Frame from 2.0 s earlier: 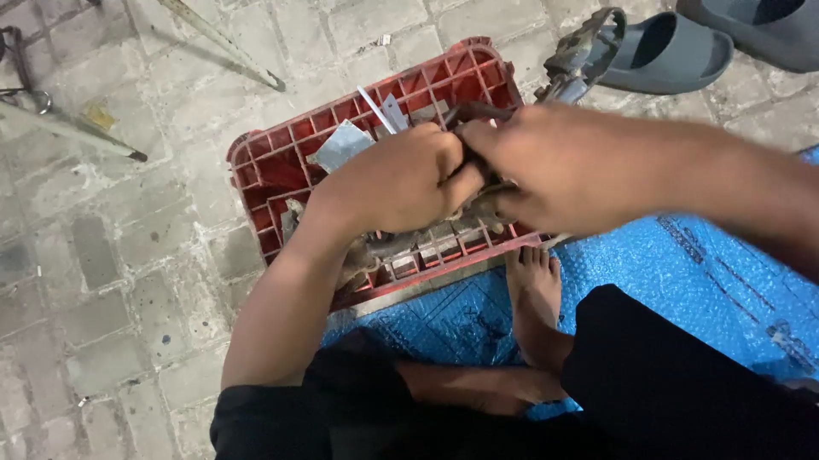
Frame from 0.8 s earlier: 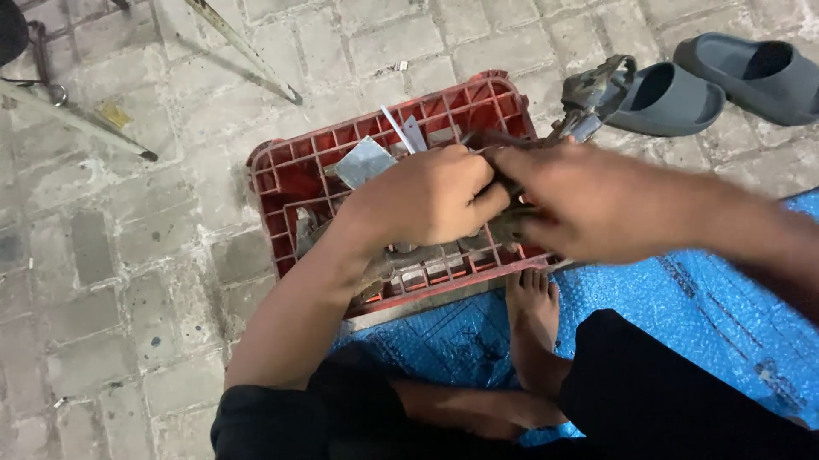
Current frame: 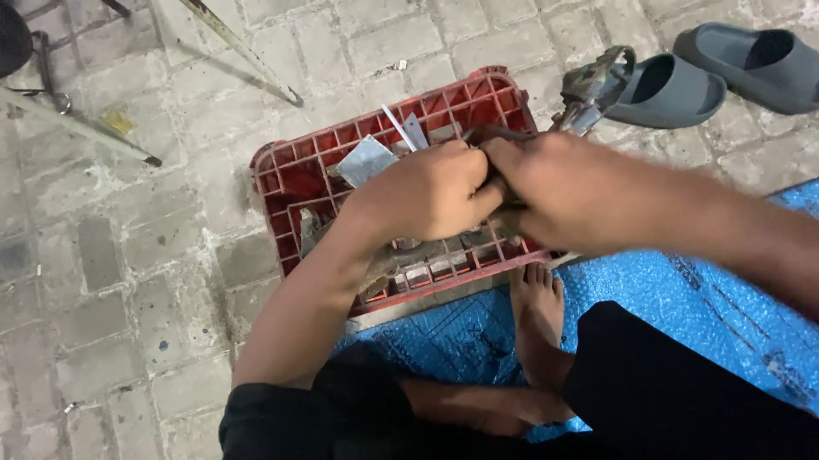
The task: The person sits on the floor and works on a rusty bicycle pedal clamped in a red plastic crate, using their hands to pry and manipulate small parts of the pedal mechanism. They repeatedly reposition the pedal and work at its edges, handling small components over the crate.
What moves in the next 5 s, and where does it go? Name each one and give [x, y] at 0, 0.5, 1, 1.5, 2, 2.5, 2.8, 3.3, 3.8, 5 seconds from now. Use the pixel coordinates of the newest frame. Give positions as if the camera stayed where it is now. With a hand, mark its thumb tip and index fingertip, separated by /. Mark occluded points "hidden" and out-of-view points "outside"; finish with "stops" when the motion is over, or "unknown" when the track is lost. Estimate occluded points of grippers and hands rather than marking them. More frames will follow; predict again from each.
small piece of sandpaper: [512, 207] [515, 208] [521, 206] [526, 205] [525, 207] [523, 209] [517, 210] [520, 211] [522, 211] [558, 202]
left hand: [489, 197]/[468, 210] [493, 192]/[468, 213] [489, 196]/[469, 193] [499, 192]/[476, 198] [486, 197]/[465, 196] [495, 192]/[470, 199] [492, 193]/[468, 199] [488, 192]/[470, 188] [498, 190]/[475, 197] [496, 220]/[492, 202]
right hand: [515, 220]/[510, 185] [528, 213]/[507, 192] [509, 219]/[515, 180] [539, 218]/[518, 191] [518, 211]/[526, 191] [535, 229]/[511, 182] [525, 228]/[510, 184] [507, 229]/[509, 163] [532, 239]/[498, 147] [565, 231]/[555, 193]

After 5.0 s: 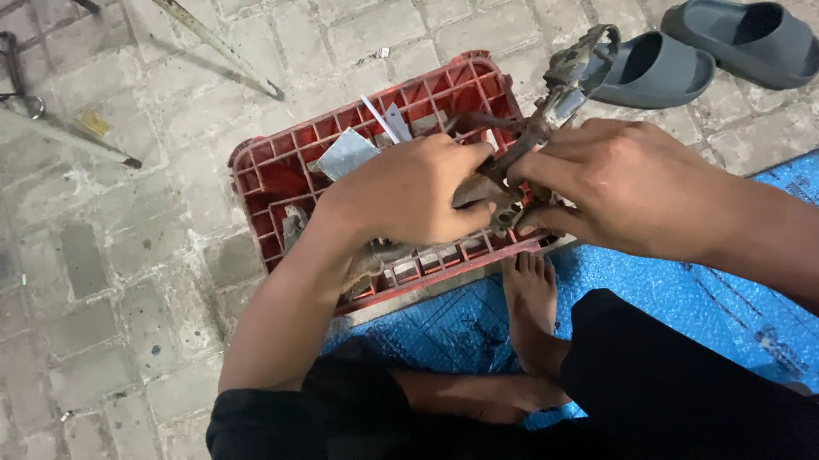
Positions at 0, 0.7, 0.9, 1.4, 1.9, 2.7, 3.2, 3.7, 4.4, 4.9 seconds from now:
small piece of sandpaper: [539, 192] [553, 156] [550, 170] [543, 190] [537, 209] [521, 220] [529, 211] [557, 203] [552, 208] [531, 200]
left hand: [476, 213]/[471, 196] [480, 220]/[469, 189] [483, 214]/[467, 193] [479, 220]/[479, 171] [485, 221]/[487, 159] [485, 224]/[492, 159] [479, 223]/[491, 150] [490, 223]/[498, 143] [489, 221]/[495, 146] [488, 221]/[493, 152]
right hand: [547, 220]/[534, 182] [560, 176]/[536, 146] [556, 190]/[534, 166] [561, 205]/[562, 182] [557, 216]/[549, 210] [577, 233]/[525, 233] [575, 231]/[524, 219] [572, 202]/[566, 188] [578, 213]/[565, 202] [567, 215]/[544, 208]

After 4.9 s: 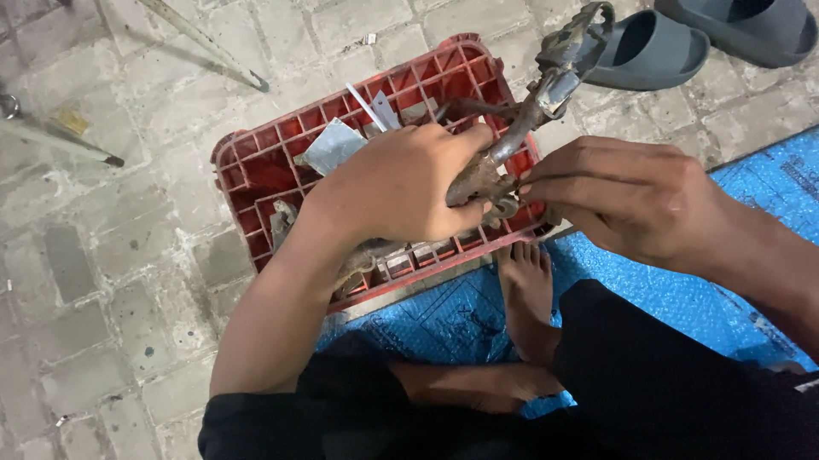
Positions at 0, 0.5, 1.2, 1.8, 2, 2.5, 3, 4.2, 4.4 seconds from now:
small piece of sandpaper: [522, 188] [516, 186] [521, 192] [527, 177] [529, 177] [523, 191] [522, 191] [514, 206] [528, 183]
right hand: [560, 202]/[536, 196] [538, 207]/[522, 192] [531, 200]/[521, 199] [544, 193]/[530, 189] [549, 198]/[533, 186] [537, 215]/[522, 203] [535, 214]/[520, 203] [530, 217]/[519, 210] [542, 209]/[531, 196]

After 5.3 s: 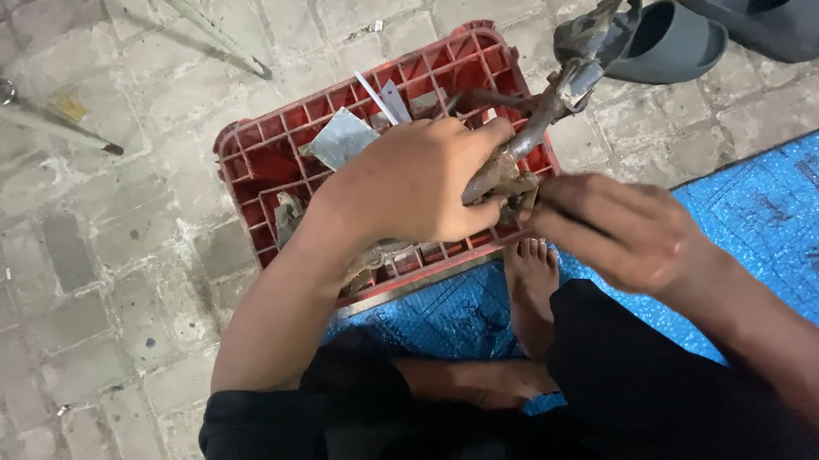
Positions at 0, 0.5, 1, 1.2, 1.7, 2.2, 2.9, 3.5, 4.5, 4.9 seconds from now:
small piece of sandpaper: [530, 197] [530, 198] [538, 185] [532, 194] [533, 194] [531, 196] [538, 188] [539, 189] [561, 166] [563, 174]
right hand: [547, 217]/[532, 212] [543, 220]/[535, 212] [549, 216]/[539, 201] [547, 221]/[534, 212] [546, 221]/[534, 207] [541, 224]/[537, 215] [555, 203]/[540, 205] [554, 205]/[539, 200] [581, 172]/[573, 170] [582, 193]/[583, 184]

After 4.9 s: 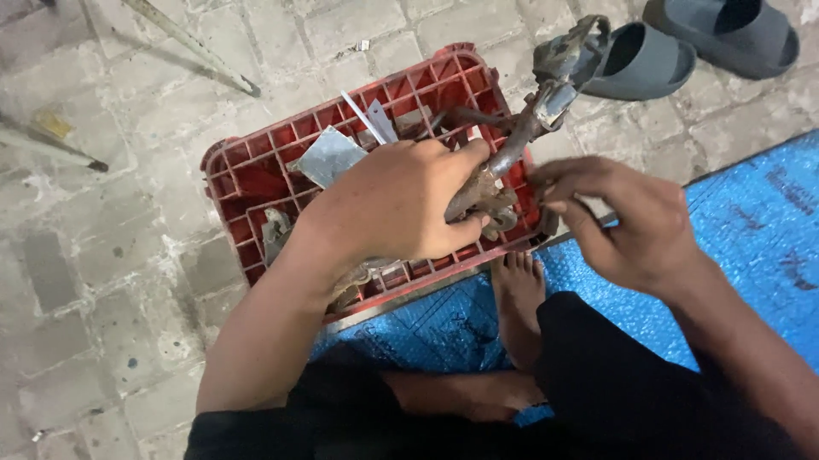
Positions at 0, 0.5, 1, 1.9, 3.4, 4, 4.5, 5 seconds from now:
small piece of sandpaper: [540, 189] [535, 221] [508, 210] [510, 203] [516, 208] [512, 213] [512, 210] [514, 204]
left hand: [475, 223]/[476, 157] [468, 229]/[465, 173] [462, 227]/[460, 174] [470, 225]/[469, 156] [470, 225]/[464, 190] [471, 226]/[469, 175] [472, 220]/[466, 183] [473, 220]/[467, 182]
right hand: [558, 206]/[558, 198] [549, 232]/[539, 212] [516, 222]/[510, 213] [536, 220]/[517, 211] [521, 217]/[515, 218] [514, 225]/[517, 227] [523, 224]/[513, 219] [533, 203]/[516, 207]

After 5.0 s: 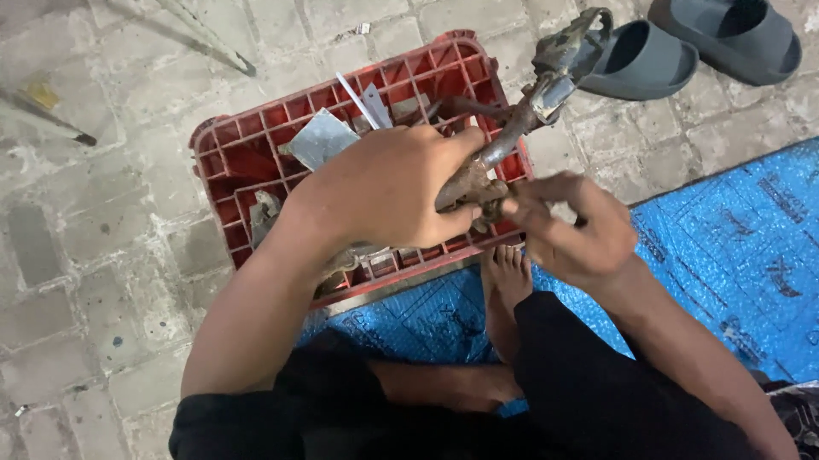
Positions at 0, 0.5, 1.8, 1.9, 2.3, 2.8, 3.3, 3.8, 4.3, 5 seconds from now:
small piece of sandpaper: [507, 197] [512, 199] [519, 187] [514, 201] [522, 187] [517, 206] [515, 209] [513, 207] [522, 198] [523, 189]
left hand: [464, 211]/[461, 172] [469, 216]/[477, 140] [476, 213]/[483, 138] [470, 216]/[483, 137] [479, 214]/[484, 140] [475, 215]/[486, 140] [473, 210]/[486, 142] [473, 210]/[483, 143] [472, 210]/[485, 140] [476, 209]/[478, 155]
right hand: [526, 197]/[508, 200] [531, 206]/[516, 205] [538, 199]/[524, 193] [528, 206]/[516, 207] [539, 193]/[532, 193] [529, 211]/[519, 212] [529, 224]/[517, 221] [528, 218]/[515, 215] [538, 199]/[527, 206] [544, 198]/[533, 199]

